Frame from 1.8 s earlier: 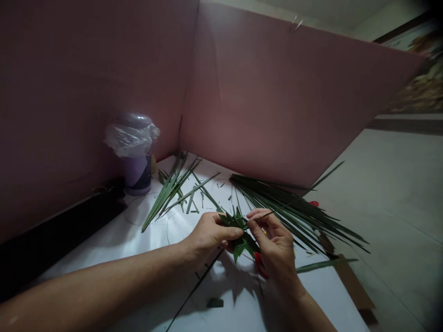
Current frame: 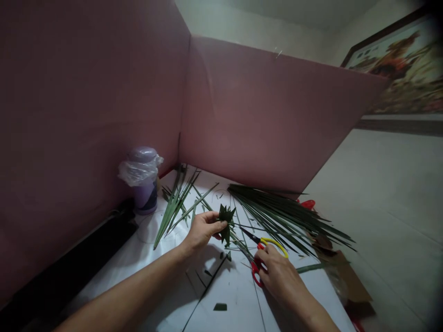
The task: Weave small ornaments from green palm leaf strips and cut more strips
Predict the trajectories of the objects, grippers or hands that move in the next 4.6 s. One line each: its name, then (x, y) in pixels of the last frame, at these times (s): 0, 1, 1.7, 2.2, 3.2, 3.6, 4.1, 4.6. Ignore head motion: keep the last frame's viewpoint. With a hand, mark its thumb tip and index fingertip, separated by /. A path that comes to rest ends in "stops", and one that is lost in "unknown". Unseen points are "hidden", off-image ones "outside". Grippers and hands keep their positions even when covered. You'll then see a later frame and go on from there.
woven green palm leaf ornament: (226, 222) (228, 221) (233, 228) (235, 234) (225, 233) (225, 234) (235, 238) (237, 239)
small red-handled scissors: (255, 269) (311, 262) (270, 249) (260, 255) (258, 261) (257, 262) (264, 272) (257, 273)
left hand: (228, 222)/(228, 222) (231, 225)/(225, 216) (230, 224)/(225, 232) (232, 229)/(222, 233) (226, 226)/(223, 232) (225, 227)/(224, 234) (232, 230)/(226, 232) (233, 231)/(227, 233)
right hand: (265, 266)/(258, 266) (303, 260)/(300, 253) (280, 256)/(261, 246) (258, 262)/(249, 245) (258, 265)/(245, 239) (256, 269)/(243, 239) (261, 278)/(251, 252) (253, 278)/(247, 256)

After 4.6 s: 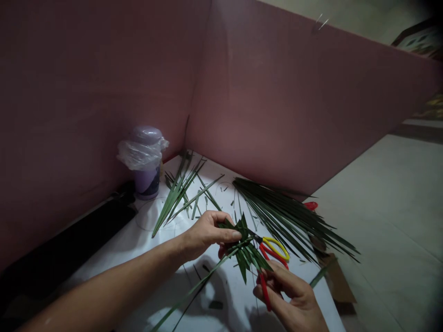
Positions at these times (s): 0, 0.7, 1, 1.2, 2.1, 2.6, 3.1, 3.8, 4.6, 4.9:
woven green palm leaf ornament: (244, 243) (244, 241) (244, 240) (243, 240) (242, 242) (242, 245) (242, 248) (240, 247) (235, 221) (230, 219)
small red-handled scissors: (263, 283) (259, 281) (257, 280) (255, 279) (259, 283) (266, 287) (268, 290) (271, 289) (248, 261) hidden
left hand: (241, 234)/(232, 235) (241, 233)/(232, 234) (240, 232)/(232, 233) (240, 231)/(232, 233) (241, 235)/(231, 232) (242, 240)/(234, 235) (243, 243)/(236, 239) (241, 241)/(234, 239) (233, 216)/(222, 218) (229, 214)/(219, 217)
right hand: (256, 285)/(251, 260) (253, 279)/(249, 269) (247, 278)/(245, 274) (244, 277)/(244, 265) (250, 282)/(248, 271) (258, 287)/(253, 264) (261, 290)/(255, 266) (265, 287)/(258, 266) (256, 262)/(243, 247) (242, 236)/(233, 242)

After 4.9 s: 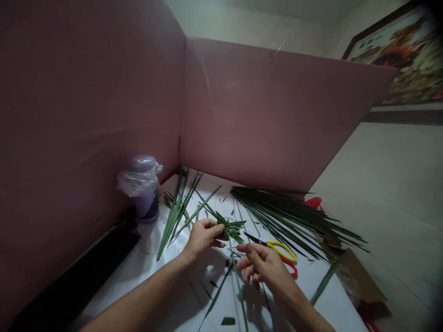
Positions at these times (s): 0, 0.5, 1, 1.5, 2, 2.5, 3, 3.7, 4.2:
woven green palm leaf ornament: (230, 230) (228, 224) (227, 224) (229, 225) (229, 227) (231, 226) (228, 233) (237, 246) (238, 244)
left hand: (228, 224)/(219, 229) (224, 220)/(216, 228) (223, 218)/(219, 226) (224, 220)/(222, 228) (224, 223)/(223, 230) (227, 221)/(221, 231) (227, 224)/(226, 220) (236, 245)/(236, 241) (236, 244)/(230, 239)
right hand: (243, 244)/(236, 253) (224, 247)/(227, 255) (233, 242)/(230, 249) (239, 242)/(235, 248) (242, 240)/(239, 247) (238, 240)/(238, 247) (242, 242)/(240, 249) (261, 233)/(258, 228) (251, 240)/(248, 237)

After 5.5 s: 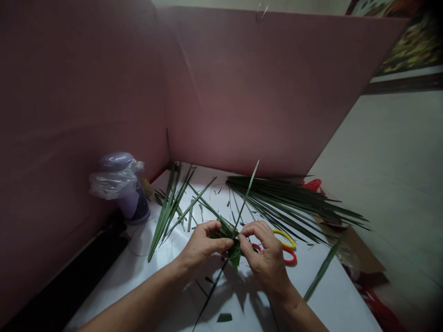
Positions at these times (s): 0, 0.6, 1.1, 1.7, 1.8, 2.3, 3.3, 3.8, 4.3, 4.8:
woven green palm leaf ornament: (233, 245) (234, 247) (233, 241) (234, 243) (234, 244) (234, 248) (233, 239) (220, 225) (203, 225) (208, 230)
left hand: (235, 242)/(232, 238) (237, 245)/(237, 243) (230, 235)/(232, 234) (230, 237)/(228, 236) (231, 238)/(229, 236) (234, 241)/(228, 240) (230, 233)/(229, 231) (219, 223)/(220, 226) (218, 226)/(215, 237) (218, 224)/(215, 234)
right hand: (244, 235)/(245, 243) (245, 239)/(246, 247) (241, 230)/(238, 233) (236, 236)/(235, 233) (236, 236)/(236, 236) (235, 235)/(239, 243) (236, 235)/(235, 230) (256, 224)/(236, 229) (243, 234)/(226, 242) (247, 233)/(229, 241)

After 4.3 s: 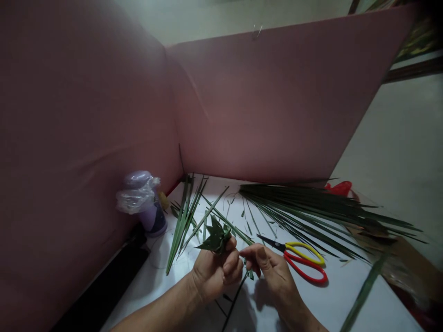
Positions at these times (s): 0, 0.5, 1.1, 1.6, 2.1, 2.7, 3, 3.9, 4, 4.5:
woven green palm leaf ornament: (217, 237) (222, 242) (243, 247) (237, 262) (238, 263) (239, 256) (242, 248) (247, 258) (243, 257) (237, 245)
left hand: (231, 238)/(229, 250) (232, 236)/(230, 246) (232, 229)/(233, 245) (223, 235)/(223, 228) (231, 237)/(233, 234) (234, 234)/(230, 225) (237, 240)/(233, 228) (248, 260)/(243, 249) (246, 256)/(239, 245) (239, 249)/(234, 237)
right hand: (258, 246)/(242, 255) (262, 246)/(244, 254) (250, 244)/(250, 244) (247, 247)/(249, 241) (248, 254)/(246, 245) (247, 247)/(249, 241) (251, 242)/(252, 235) (254, 248)/(252, 250) (251, 255)/(246, 256) (247, 267)/(237, 265)

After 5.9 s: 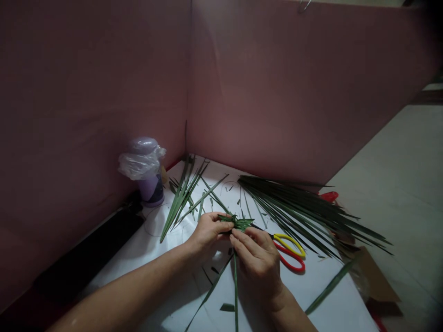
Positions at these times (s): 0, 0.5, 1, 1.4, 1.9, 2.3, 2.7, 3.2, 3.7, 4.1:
woven green palm leaf ornament: (237, 223) (235, 222) (232, 220) (239, 236) (239, 240) (239, 244) (241, 245) (241, 231) (243, 236) (246, 236)
left hand: (236, 224)/(232, 217) (234, 221)/(229, 213) (233, 219)/(226, 213) (242, 232)/(236, 223) (246, 238)/(241, 229) (243, 242)/(244, 236) (247, 242)/(243, 236) (240, 228)/(238, 219) (243, 235)/(240, 222) (244, 232)/(239, 215)
right hand: (239, 244)/(228, 237) (239, 244)/(227, 239) (238, 244)/(225, 240) (253, 233)/(253, 218) (247, 232)/(241, 230) (247, 234)/(245, 237) (246, 232)/(245, 236) (255, 223)/(249, 226) (247, 230)/(247, 234) (250, 231)/(250, 233)

